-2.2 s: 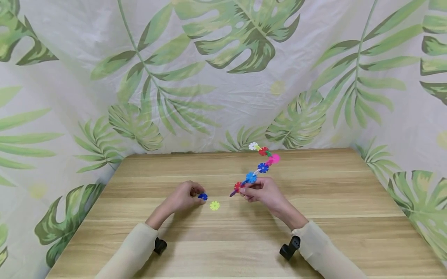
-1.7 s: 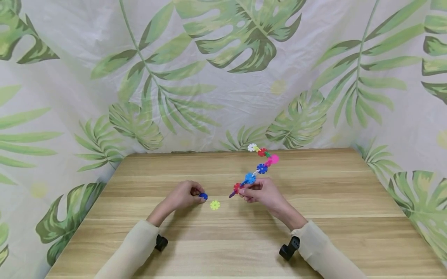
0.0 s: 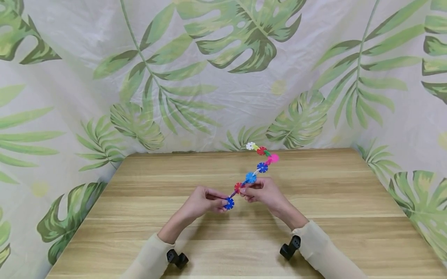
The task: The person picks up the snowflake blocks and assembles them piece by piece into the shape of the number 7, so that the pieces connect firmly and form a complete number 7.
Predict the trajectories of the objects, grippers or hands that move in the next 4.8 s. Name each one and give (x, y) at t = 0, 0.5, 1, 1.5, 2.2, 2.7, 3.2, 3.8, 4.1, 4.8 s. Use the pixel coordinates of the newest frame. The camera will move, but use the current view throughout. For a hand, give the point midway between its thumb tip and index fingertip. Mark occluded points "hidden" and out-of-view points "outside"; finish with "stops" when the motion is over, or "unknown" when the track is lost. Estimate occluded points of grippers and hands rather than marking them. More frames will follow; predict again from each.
left hand: (219, 200) (219, 199) (219, 199) (223, 200) (222, 198) (223, 197) (225, 197) (223, 196) (212, 197) (208, 204)
right hand: (233, 190) (233, 190) (233, 191) (233, 192) (234, 190) (230, 196) stops

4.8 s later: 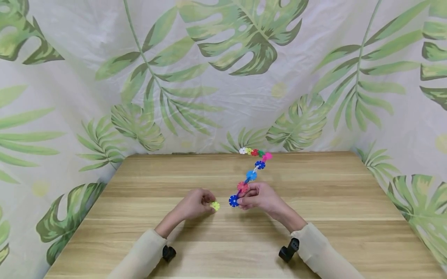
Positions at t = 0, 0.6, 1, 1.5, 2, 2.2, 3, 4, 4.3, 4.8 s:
multicolored snowflake block chain: (251, 177) (252, 176) (251, 176) (251, 176) (251, 176) (252, 176) (255, 172) (259, 170) stops
dark blue snowflake block: (234, 201) (234, 200) (234, 201) (234, 201) (234, 201) (234, 201) (236, 197) (238, 192) stops
yellow snowflake block: (215, 206) (215, 207) (216, 209) (216, 209) (216, 210) (215, 210) (227, 199) (233, 197) stops
left hand: (207, 206) (207, 208) (207, 209) (206, 209) (207, 210) (207, 209) (219, 201) (225, 199) stops
right hand: (231, 199) (231, 199) (230, 199) (231, 199) (231, 199) (231, 199) (233, 194) (234, 191) stops

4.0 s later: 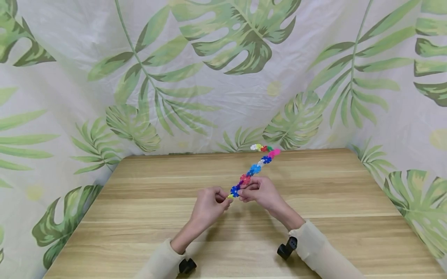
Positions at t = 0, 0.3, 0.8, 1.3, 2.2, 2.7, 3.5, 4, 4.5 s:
multicolored snowflake block chain: (256, 169) (256, 169) (258, 169) (259, 169) (252, 170) (238, 181) (234, 192) (236, 197) (236, 199)
dark blue snowflake block: (235, 191) (236, 192) (237, 191) (237, 190) (235, 196) (229, 212) (232, 224) (236, 225) (237, 226)
yellow snowflake block: (230, 196) (231, 197) (232, 196) (232, 195) (231, 199) (227, 222) (232, 234) (237, 234) (236, 236)
left hand: (222, 199) (223, 199) (225, 199) (225, 197) (219, 194) (203, 182) (201, 173) stops
right hand: (231, 190) (232, 191) (233, 190) (233, 191) (230, 194) (226, 209) (228, 220) (232, 220) (232, 220)

